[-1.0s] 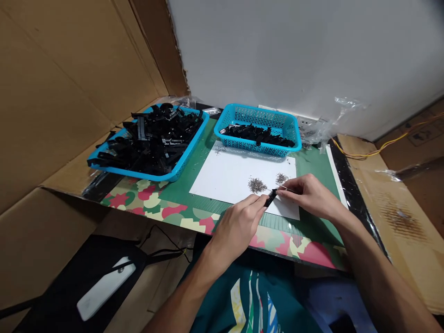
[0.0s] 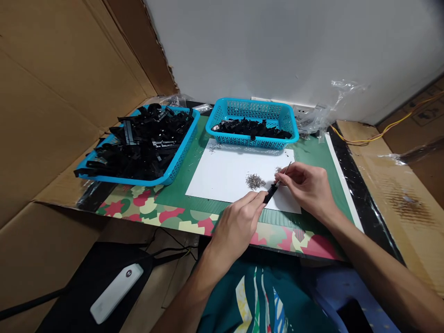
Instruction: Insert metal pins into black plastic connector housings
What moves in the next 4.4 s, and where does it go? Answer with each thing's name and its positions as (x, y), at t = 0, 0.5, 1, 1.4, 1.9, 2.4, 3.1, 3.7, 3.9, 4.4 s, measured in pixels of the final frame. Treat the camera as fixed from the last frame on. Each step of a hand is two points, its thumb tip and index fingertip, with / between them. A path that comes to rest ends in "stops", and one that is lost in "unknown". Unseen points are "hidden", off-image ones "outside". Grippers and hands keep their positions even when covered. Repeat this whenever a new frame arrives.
black plastic connector housing: (270, 193) (269, 192) (247, 185) (228, 175) (232, 173) (246, 178) (245, 183) (245, 178) (246, 183) (250, 185)
thin metal pick tool: (283, 173) (282, 170) (295, 169) (266, 165) (259, 167) (260, 179) (263, 190) (264, 193) (272, 200) (265, 218)
left hand: (263, 205)/(270, 197) (261, 202)/(271, 195) (248, 192)/(249, 188) (224, 183)/(226, 187) (232, 184)/(236, 187) (248, 189)/(251, 188) (255, 197)/(249, 201) (250, 194)/(253, 194) (251, 197)/(245, 183) (254, 200)/(244, 179)
right hand: (277, 174)/(281, 180) (275, 176)/(277, 182) (291, 164)/(279, 164) (265, 167)/(260, 169) (258, 171)/(255, 174) (255, 186)/(253, 185) (252, 196)/(249, 199) (263, 194)/(256, 196) (267, 193)/(260, 197) (262, 202)/(255, 205)

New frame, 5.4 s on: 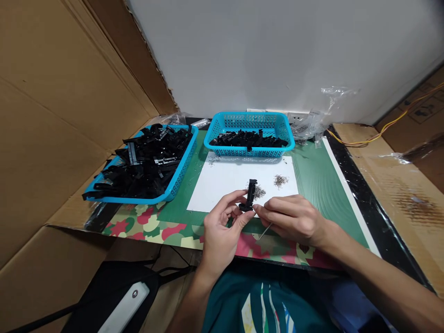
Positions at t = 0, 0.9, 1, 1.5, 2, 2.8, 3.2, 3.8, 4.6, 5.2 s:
black plastic connector housing: (250, 195) (252, 196) (252, 196) (257, 197) (256, 208) (257, 211) (255, 215) (253, 216) hidden hidden
thin metal pick tool: (264, 232) (265, 233) (264, 234) (269, 226) (275, 215) (263, 185) (264, 191) (261, 193) (288, 160) (294, 158)
left hand: (254, 210)/(245, 192) (255, 211)/(247, 194) (255, 211)/(247, 194) (249, 203)/(255, 198) (256, 211)/(256, 207) (256, 214)/(258, 211) (257, 215)/(260, 213) (255, 215)/(258, 215) (277, 130)/(278, 128) (172, 135)/(169, 134)
right hand: (264, 214)/(259, 220) (263, 214)/(256, 216) (262, 215)/(255, 215) (263, 211)/(256, 210) (267, 207)/(260, 209) (252, 198)/(255, 194) (254, 202)/(259, 206) (255, 204)/(257, 209) (286, 164)/(281, 163) (294, 162)/(286, 153)

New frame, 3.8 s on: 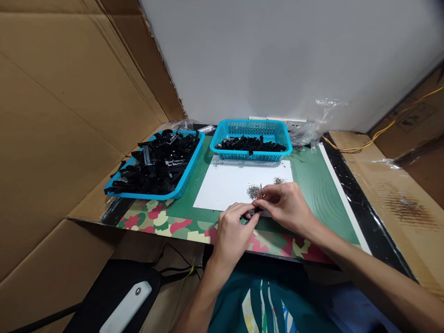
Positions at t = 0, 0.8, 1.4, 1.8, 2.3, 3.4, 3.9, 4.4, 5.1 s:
black plastic connector housing: hidden hidden hidden hidden (179, 164) (247, 203) (245, 206) (255, 207) (257, 209)
thin metal pick tool: (261, 191) (286, 163) (292, 161) (294, 166) (291, 174) (264, 193) (261, 194) (274, 192) (269, 192)
left hand: (256, 212)/(259, 212) (277, 136)/(277, 134) (183, 139)/(180, 138) (178, 147)/(174, 151) (198, 160)/(192, 159) (253, 205)/(256, 206) (250, 204)/(254, 210) (261, 215)/(261, 205) (263, 218)/(264, 208)
right hand: (255, 201)/(258, 206) (284, 166)/(280, 165) (291, 165)/(284, 157) (294, 167)/(287, 170) (286, 177)/(285, 182) (256, 202)/(260, 203) (251, 204)/(255, 206) (269, 198)/(272, 202) (267, 198)/(273, 204)

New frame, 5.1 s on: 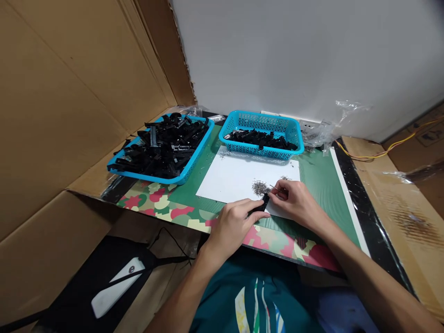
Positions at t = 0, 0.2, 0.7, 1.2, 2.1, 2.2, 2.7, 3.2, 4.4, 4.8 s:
black plastic connector housing: (261, 204) (261, 205) (261, 205) (263, 205) (245, 183) (246, 183) (247, 186) (246, 183) (248, 199) (244, 201)
thin metal pick tool: (274, 189) (274, 188) (275, 184) (280, 180) (271, 184) (271, 184) (273, 179) (281, 178) (266, 204) (266, 211)
left hand: (266, 214)/(268, 204) (266, 213)/(268, 204) (266, 213)/(268, 203) (263, 214)/(269, 209) (245, 191)/(244, 187) (246, 192)/(245, 188) (247, 192)/(247, 190) (246, 192)/(254, 188) (254, 200)/(252, 208) (257, 199)/(254, 209)
right hand: (271, 194)/(277, 201) (270, 195)/(278, 204) (279, 185)/(271, 187) (271, 183)/(276, 188) (270, 186)/(268, 188) (270, 186)/(268, 189) (273, 181)/(271, 184) (279, 181)/(278, 182) (255, 204)/(250, 206) (259, 205)/(252, 206)

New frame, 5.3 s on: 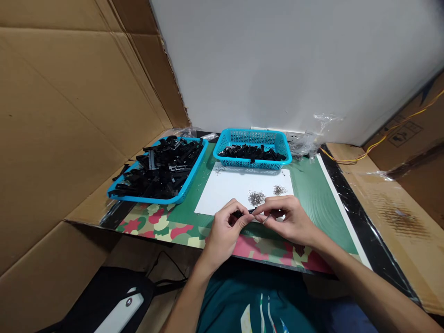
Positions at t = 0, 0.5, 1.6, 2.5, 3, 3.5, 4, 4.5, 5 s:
black plastic connector housing: (247, 213) (251, 213) (258, 204) (256, 210) (261, 212) (258, 215) (252, 218) (249, 215) (222, 141)
thin metal pick tool: (266, 218) (268, 218) (266, 232) (270, 222) (275, 199) (266, 192) (265, 194) (264, 196) (268, 193)
left hand: (254, 213)/(249, 220) (260, 218)/(256, 223) (255, 216)/(249, 213) (257, 213)/(256, 210) (255, 218)/(259, 213) (256, 219)/(260, 212) (257, 218)/(262, 214) (255, 218)/(260, 216) (227, 141)/(226, 138)
right hand: (257, 216)/(252, 220) (263, 221)/(257, 223) (259, 222)/(262, 232) (263, 212)/(261, 215) (273, 200)/(258, 200) (260, 204)/(258, 195) (258, 205)/(260, 204) (255, 204)/(256, 210) (268, 196)/(260, 190)

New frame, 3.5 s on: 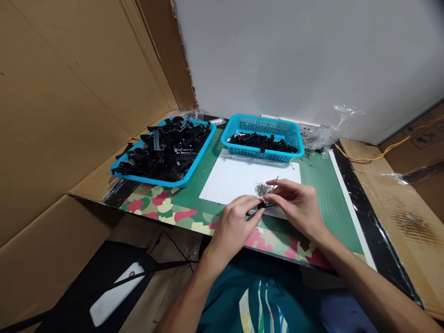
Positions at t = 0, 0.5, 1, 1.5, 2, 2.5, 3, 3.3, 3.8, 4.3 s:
black plastic connector housing: (264, 205) (258, 208) (255, 205) (231, 125) hidden hidden hidden hidden hidden hidden
black plastic connector housing: hidden hidden hidden hidden hidden hidden (186, 133) (244, 180) (256, 190) (274, 185)
thin metal pick tool: (275, 183) (274, 185) (273, 187) (277, 184) (295, 173) (296, 179) (297, 176) (290, 184) (287, 195) (288, 190)
left hand: (262, 209)/(266, 203) (262, 209)/(268, 205) (261, 208)/(265, 207) (236, 125)/(236, 123) (191, 130)/(190, 132) (186, 142)/(183, 142) (196, 130)/(196, 128) (245, 181)/(247, 171) (257, 194)/(255, 177) (282, 195)/(280, 201)
right hand: (268, 195)/(267, 185) (266, 195)/(268, 195) (263, 194)/(263, 201) (276, 188)/(269, 181) (301, 174)/(293, 175) (294, 181)/(292, 185) (297, 174)/(300, 178) (292, 185)/(291, 189) (286, 194)/(288, 198) (281, 197)/(280, 196)

